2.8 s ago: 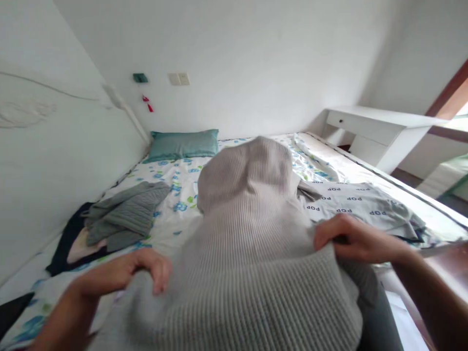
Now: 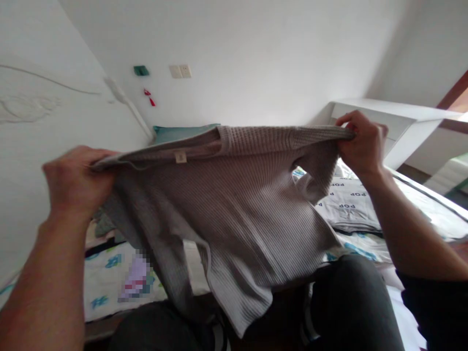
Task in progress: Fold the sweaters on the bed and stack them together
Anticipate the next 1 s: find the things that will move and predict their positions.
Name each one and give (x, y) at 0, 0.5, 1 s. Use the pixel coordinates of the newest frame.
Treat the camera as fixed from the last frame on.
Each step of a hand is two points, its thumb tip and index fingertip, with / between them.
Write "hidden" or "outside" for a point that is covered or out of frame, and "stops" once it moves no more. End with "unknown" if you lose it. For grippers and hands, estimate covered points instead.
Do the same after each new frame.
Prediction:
light taupe ribbed sweater: (234, 219) (240, 224) (244, 227)

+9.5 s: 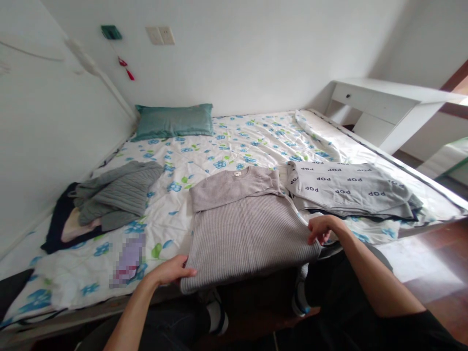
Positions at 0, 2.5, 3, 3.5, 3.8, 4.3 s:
light taupe ribbed sweater: (245, 224) (235, 197) (239, 225) stops
left hand: (198, 272)/(192, 271) (184, 184)/(184, 178) (191, 222)/(188, 223) (186, 236)/(183, 229) (191, 228)/(186, 223) (189, 227)/(188, 221)
right hand: (308, 248)/(313, 241) (278, 169)/(280, 165) (284, 204)/(284, 209) (287, 220)/(289, 210) (285, 212)/(290, 207) (285, 218)/(290, 214)

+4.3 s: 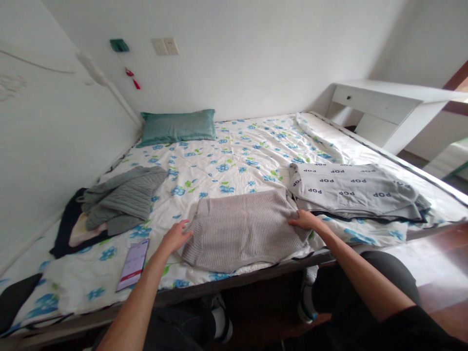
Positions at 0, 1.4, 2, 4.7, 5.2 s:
light taupe ribbed sweater: (241, 230) (245, 230) (245, 230) (352, 163) (342, 187)
left hand: (193, 230)/(192, 225) (235, 233)/(236, 220) (236, 225)/(234, 212) (292, 170)/(289, 167) (200, 213)/(200, 210)
right hand: (289, 221)/(294, 217) (272, 233)/(266, 218) (266, 228)/(263, 213) (430, 156)/(432, 162) (369, 183)/(368, 182)

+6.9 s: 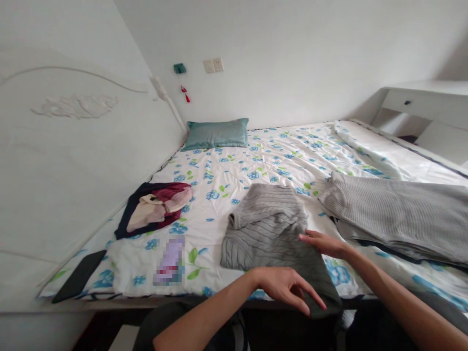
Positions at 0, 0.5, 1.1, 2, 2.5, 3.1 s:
gray cable-knit sweater: (271, 232) (288, 246) (295, 244) (298, 249) (311, 253) (326, 265)
left hand: (314, 324)/(326, 314) (250, 223)/(252, 208) (314, 289)/(322, 303) (265, 226)/(267, 224) (279, 238)/(285, 220) (247, 214)/(245, 219)
right hand: (298, 237)/(294, 238) (326, 272)/(317, 269) (313, 238)/(291, 218) (320, 214)/(319, 211) (312, 283)/(303, 270) (360, 256)/(338, 232)

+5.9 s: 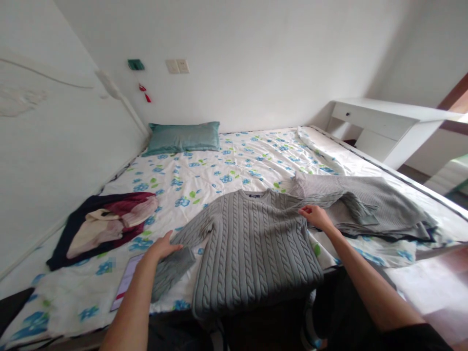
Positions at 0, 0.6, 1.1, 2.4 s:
left hand: (181, 243)/(174, 234) (211, 226)/(209, 216) (214, 203)/(210, 201) (196, 251)/(200, 247)
right hand: (299, 212)/(300, 214) (342, 201)/(347, 203) (340, 192)/(346, 195) (369, 200)/(388, 197)

